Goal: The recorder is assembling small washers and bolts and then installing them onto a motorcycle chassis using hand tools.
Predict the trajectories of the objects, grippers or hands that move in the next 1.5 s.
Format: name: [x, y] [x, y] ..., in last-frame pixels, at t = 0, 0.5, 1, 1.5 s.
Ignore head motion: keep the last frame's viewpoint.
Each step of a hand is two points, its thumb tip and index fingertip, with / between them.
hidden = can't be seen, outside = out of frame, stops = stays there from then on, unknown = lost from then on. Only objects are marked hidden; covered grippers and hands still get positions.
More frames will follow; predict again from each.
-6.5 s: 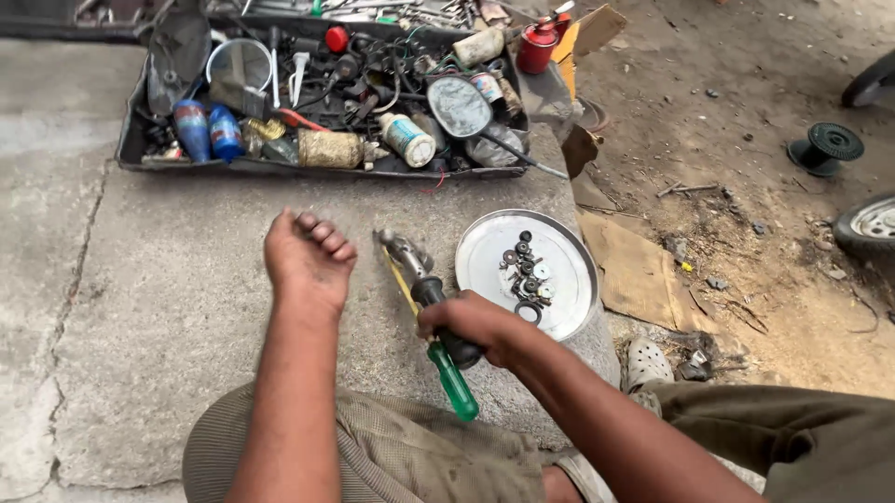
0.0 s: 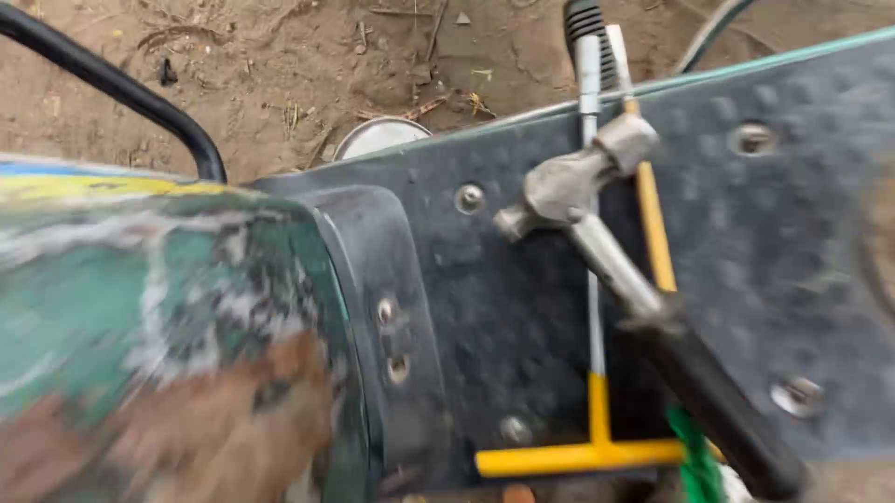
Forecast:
handful of small washers and bolts: hidden hidden outside [804, 446]

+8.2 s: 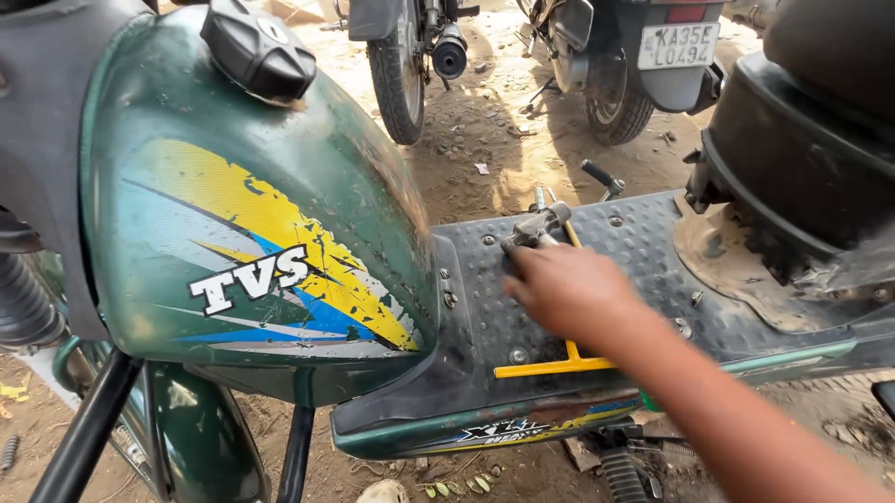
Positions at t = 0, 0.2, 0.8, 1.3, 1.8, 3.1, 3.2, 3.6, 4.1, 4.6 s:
yellow T-handle socket wrench: [564, 307] [577, 290] [505, 269] [542, 279] [529, 244] [501, 239] [500, 238] [501, 252] [511, 265] [512, 266]
right hand: [490, 297]/[514, 286] [550, 426]/[547, 342] [540, 368]/[550, 329] [622, 154]/[608, 132] [622, 164]/[613, 155] [596, 195]/[581, 165] [592, 188]/[580, 155] [590, 166]/[583, 150] [619, 207]/[563, 170] [618, 207]/[566, 171]

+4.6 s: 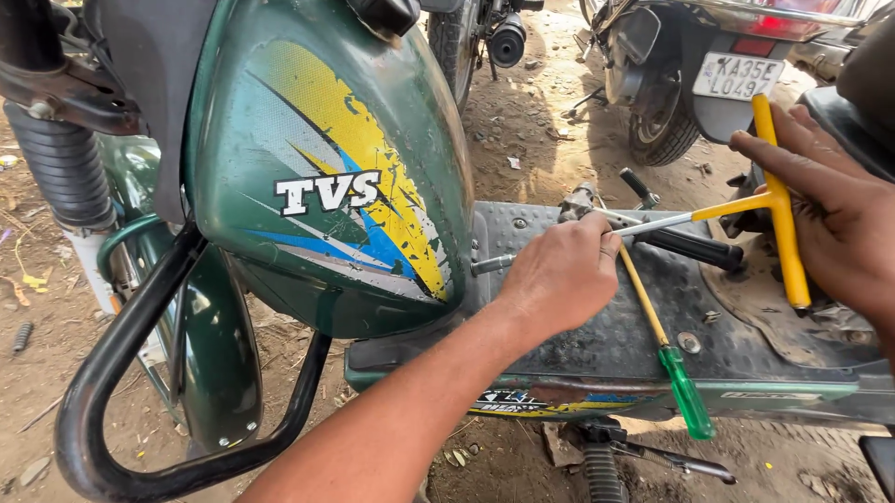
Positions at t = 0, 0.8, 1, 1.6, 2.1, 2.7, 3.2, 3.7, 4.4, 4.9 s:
yellow T-handle socket wrench: [640, 228] [555, 228] [555, 225] [539, 224] [557, 256] [587, 188] [580, 168] [570, 166] [575, 196] [546, 186]
left hand: [614, 239]/[602, 247] [694, 295]/[667, 194] [700, 293]/[686, 200] [630, 120]/[644, 177] [674, 232]/[686, 185] [674, 122]/[668, 164] [674, 139]/[639, 94] [721, 183]/[666, 107] [654, 103]/[634, 142] [667, 141]/[643, 95]
right hand: [782, 187]/[743, 139] [666, 205]/[640, 142] [676, 187]/[665, 136] [675, 198]/[665, 206] [679, 232]/[700, 194] [716, 160]/[667, 99] [671, 162]/[655, 94] [671, 154]/[653, 107] [684, 147]/[671, 162] [696, 120]/[682, 129]

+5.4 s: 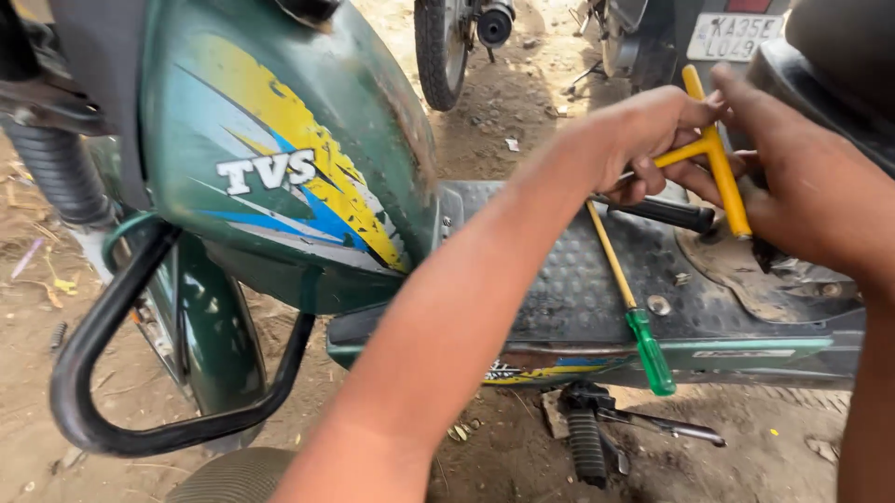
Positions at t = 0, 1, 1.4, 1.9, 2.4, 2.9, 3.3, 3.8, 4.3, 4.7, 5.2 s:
yellow T-handle socket wrench: [594, 193] [573, 203] [600, 191] [602, 224] [610, 219] [607, 224] [573, 219] [564, 215] [580, 207] [569, 202] [561, 249]
left hand: [715, 101]/[715, 166] [730, 125]/[708, 109] [712, 68]/[703, 146] [761, 259]/[757, 156] [794, 198]/[750, 157] [755, 163]/[710, 225] [700, 269]/[723, 182] [733, 217]/[711, 157] [711, 105]/[707, 165] [697, 215]/[703, 136] [683, 160]/[664, 239]
right hand: [724, 197]/[721, 88] [687, 170]/[707, 154] [744, 130]/[704, 192] [752, 194]/[733, 226] [861, 201]/[823, 195] [757, 272]/[733, 196] [722, 206]/[699, 164] [723, 153]/[699, 128] [709, 208]/[712, 163] [717, 194]/[688, 167] [721, 125]/[693, 165]

